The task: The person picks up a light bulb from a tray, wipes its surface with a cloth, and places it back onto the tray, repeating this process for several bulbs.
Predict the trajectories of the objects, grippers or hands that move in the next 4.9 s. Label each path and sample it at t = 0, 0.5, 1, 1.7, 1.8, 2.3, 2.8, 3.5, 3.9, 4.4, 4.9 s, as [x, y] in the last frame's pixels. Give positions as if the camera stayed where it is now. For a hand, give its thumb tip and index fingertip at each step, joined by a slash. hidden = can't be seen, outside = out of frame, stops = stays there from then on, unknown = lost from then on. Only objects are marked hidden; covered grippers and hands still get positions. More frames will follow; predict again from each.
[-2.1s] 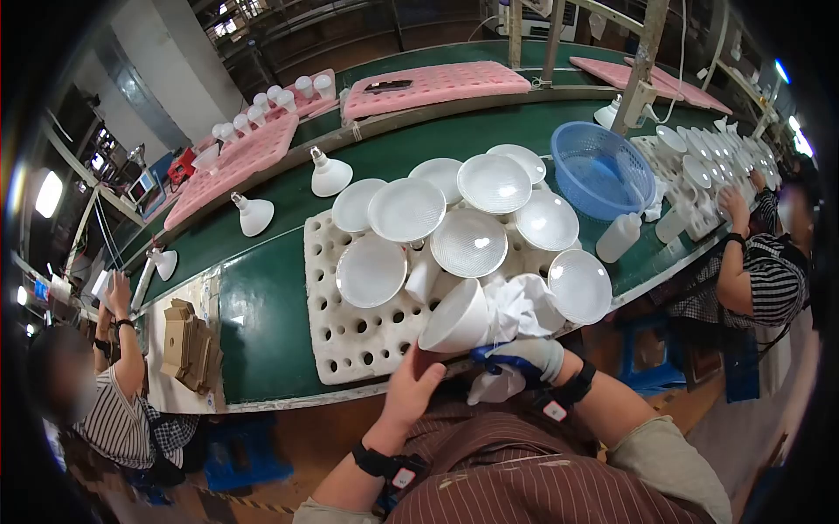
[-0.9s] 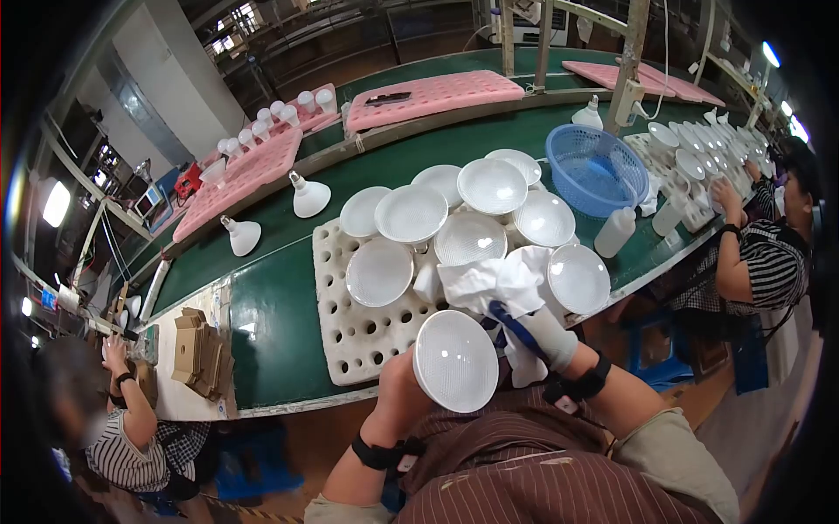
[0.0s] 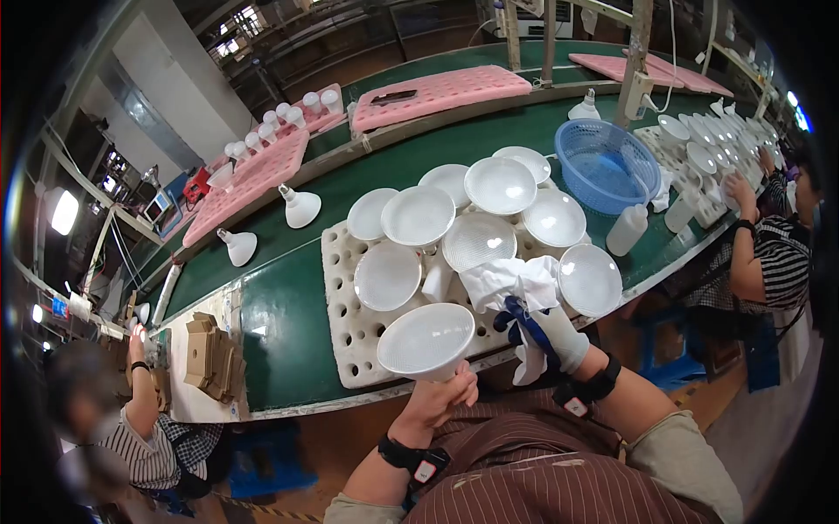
white reflector light bulb: [427, 343] [459, 347] [483, 343] [473, 326] [471, 326] [473, 319] [472, 311] stops
white cloth: [514, 288] [507, 293] [538, 323] [529, 311] [527, 312] [525, 308] [522, 296] [522, 297] [524, 293] stops
left hand: [473, 375]/[462, 376] [502, 379]/[494, 373] [525, 396]/[527, 386] [427, 352]/[427, 342] [438, 332]/[439, 313] [458, 327]/[459, 292] [445, 347]/[454, 304] [455, 329]/[462, 284] [460, 321]/[465, 281] [451, 333]/[456, 297] [448, 338]/[453, 298]
right hand: [511, 308]/[505, 300] [505, 328]/[497, 304] [507, 382]/[491, 361] [505, 348]/[493, 334] [503, 345]/[490, 333] [502, 343]/[487, 333] [496, 327]/[487, 316] [498, 333]/[494, 318] [498, 337]/[490, 316] [496, 336]/[491, 311] [497, 336]/[486, 305]

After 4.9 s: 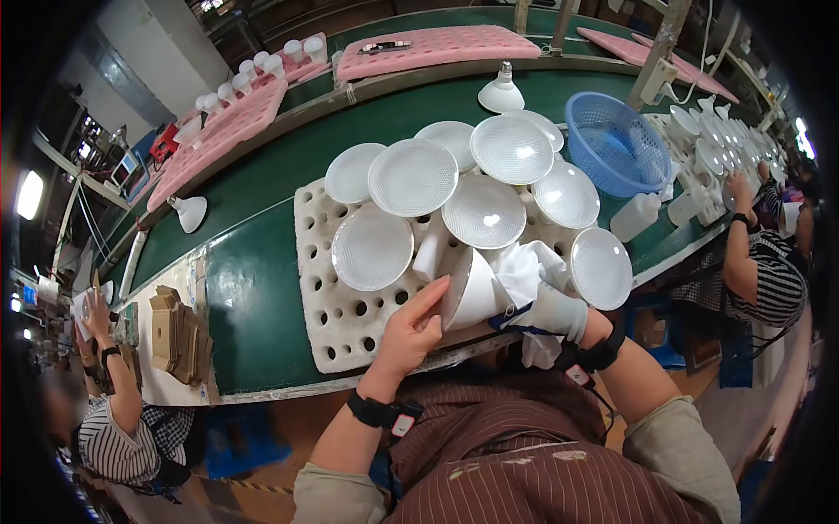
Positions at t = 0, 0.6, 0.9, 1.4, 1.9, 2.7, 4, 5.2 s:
left hand: [439, 322]/[447, 277] [460, 298]/[457, 259] [453, 309]/[456, 261] [456, 306]/[457, 260] [441, 331]/[451, 279] [449, 322]/[454, 275] [448, 305]/[450, 286] [441, 314]/[439, 317]

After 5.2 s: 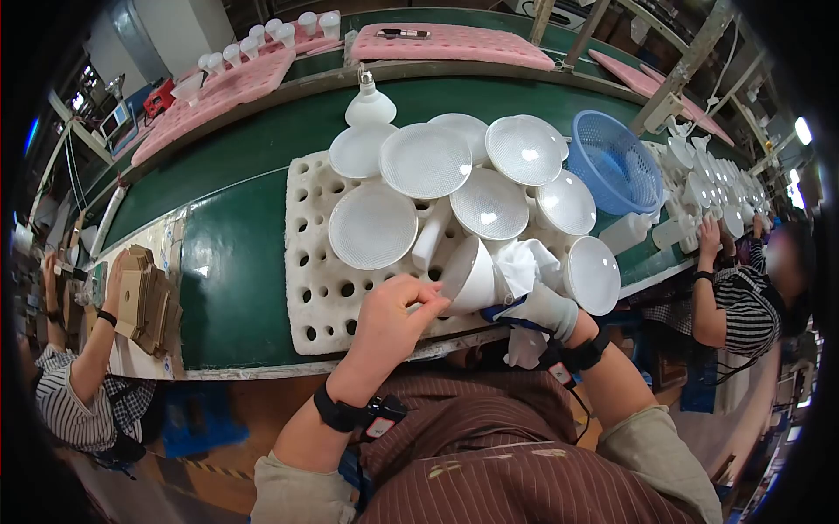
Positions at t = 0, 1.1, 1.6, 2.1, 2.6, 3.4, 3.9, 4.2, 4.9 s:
white reflector light bulb: [469, 276] [446, 304] [473, 331] [416, 309] [493, 373] [441, 344] [403, 322] [375, 320] [445, 328]
white cloth: [524, 267] [515, 310] [556, 258] [570, 330] [525, 276] [519, 348] [561, 234] [580, 254] [584, 253]
left hand: [439, 301]/[436, 305] [480, 342]/[473, 311] [453, 355]/[444, 328] [428, 347]/[425, 340] [478, 382]/[473, 356] [480, 367]/[485, 335] [424, 337]/[423, 315] [393, 331]/[387, 312] [450, 334]/[459, 291]
right hand: [485, 316]/[479, 272] [461, 357]/[452, 317] [513, 328]/[503, 296] [538, 347]/[535, 323] [501, 311]/[482, 290] [526, 401]/[513, 360] [574, 238]/[586, 207] [594, 233]/[611, 185] [530, 330]/[538, 253]

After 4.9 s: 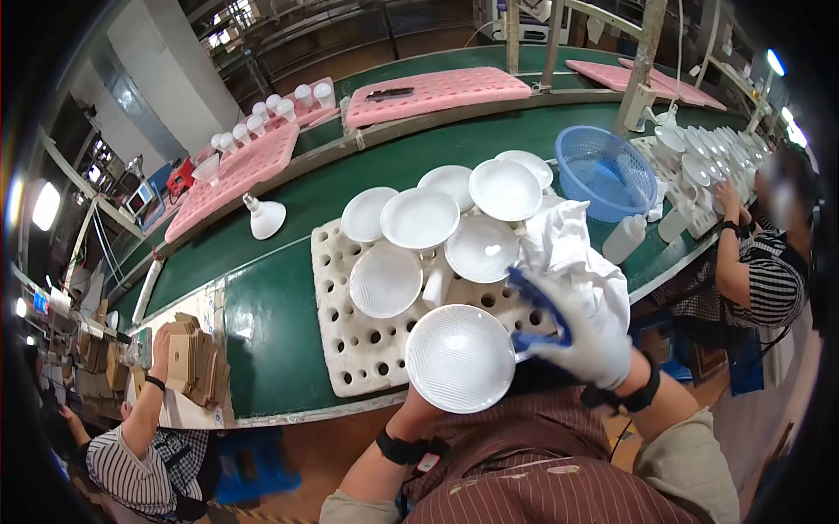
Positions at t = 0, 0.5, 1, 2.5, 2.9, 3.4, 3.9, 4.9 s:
white reflector light bulb: [460, 358] [422, 377] [396, 385] [433, 353] [425, 353] [429, 349] [438, 349] [449, 335]
small white sponge: [437, 284] [437, 284] [432, 296] [457, 338] [450, 344] [462, 328] [474, 327] [472, 339]
left hand: [464, 363]/[469, 325] [423, 399]/[409, 352] [390, 403]/[381, 355] [466, 377]/[391, 326] [444, 381]/[391, 313] [443, 386]/[399, 313] [447, 387]/[415, 309] [464, 374]/[434, 295]
right hand: [521, 347]/[518, 280] [445, 386]/[439, 333] [433, 314]/[435, 283] [463, 368]/[466, 323] [463, 371]/[445, 335] [472, 357]/[456, 325] [485, 352]/[473, 319] [482, 378]/[472, 338]

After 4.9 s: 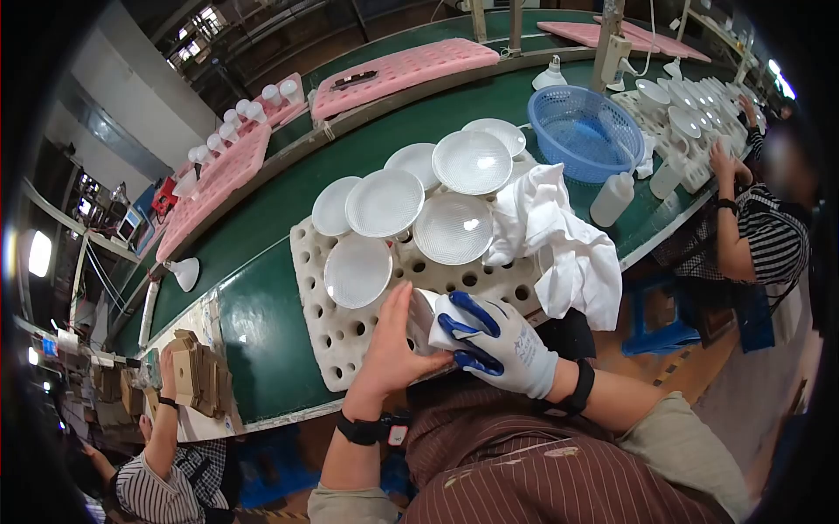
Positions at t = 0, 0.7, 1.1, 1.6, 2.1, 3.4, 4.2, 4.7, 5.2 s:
white reflector light bulb: [427, 321] [441, 296] [448, 299] [455, 310] [452, 312] [452, 306] [457, 304] [455, 308] [451, 309]
small white sponge: [448, 325] [475, 305] [485, 296] [485, 299] [487, 293] [487, 292] [494, 289] [487, 287] [471, 298]
left hand: [448, 360]/[408, 282] [439, 357]/[424, 272] [438, 353]/[439, 263] [451, 354]/[446, 268] [461, 345]/[430, 271] [459, 351]/[432, 265] [465, 350]/[439, 263] [469, 350]/[435, 266] [464, 353]/[450, 268]
right hand: [464, 364]/[447, 324] [488, 333]/[476, 296] [495, 323]/[483, 290] [496, 328]/[480, 294] [496, 325]/[488, 286] [496, 327]/[484, 289] [497, 316]/[490, 283] [497, 321]/[489, 280] [493, 339]/[483, 296]

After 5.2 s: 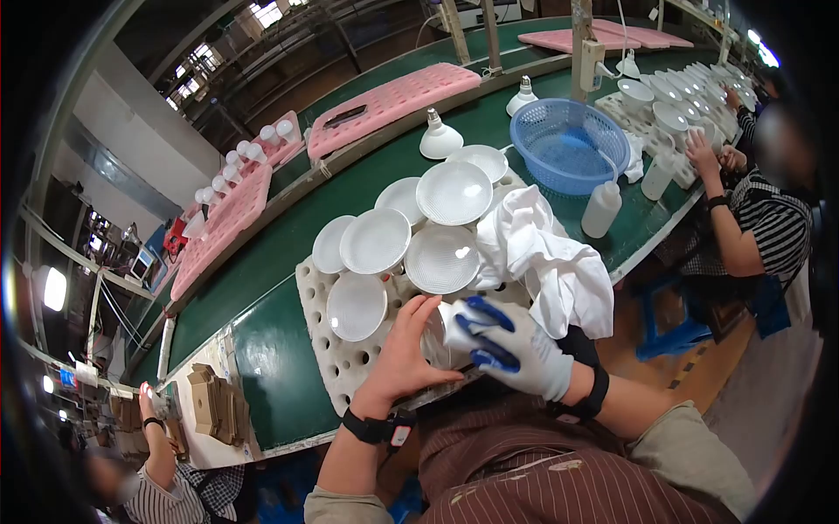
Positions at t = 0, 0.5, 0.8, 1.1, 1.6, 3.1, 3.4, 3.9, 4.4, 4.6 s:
white reflector light bulb: [442, 337] [441, 334] [449, 335] [450, 333] [452, 330] [433, 343] [407, 369] [383, 359] [348, 374] [349, 380]
small white sponge: [458, 326] [459, 337] [478, 315] [479, 316] [492, 318] [468, 315] [449, 306] [408, 370] [393, 282] [370, 288]
left hand: [458, 377]/[438, 298] [465, 368]/[424, 299] [458, 378]/[427, 297] [462, 375]/[428, 297] [460, 375]/[430, 293] [445, 376]/[402, 309] [402, 401]/[384, 339] [345, 385]/[381, 348] [304, 403]/[350, 361] [303, 409]/[348, 368]
right hand: [482, 362]/[468, 323] [479, 371]/[459, 337] [490, 346]/[480, 313] [489, 346]/[477, 312] [503, 348]/[493, 315] [490, 351]/[474, 327] [469, 336]/[457, 290] [436, 407]/[409, 374] [405, 299]/[420, 286] [371, 298]/[391, 285]

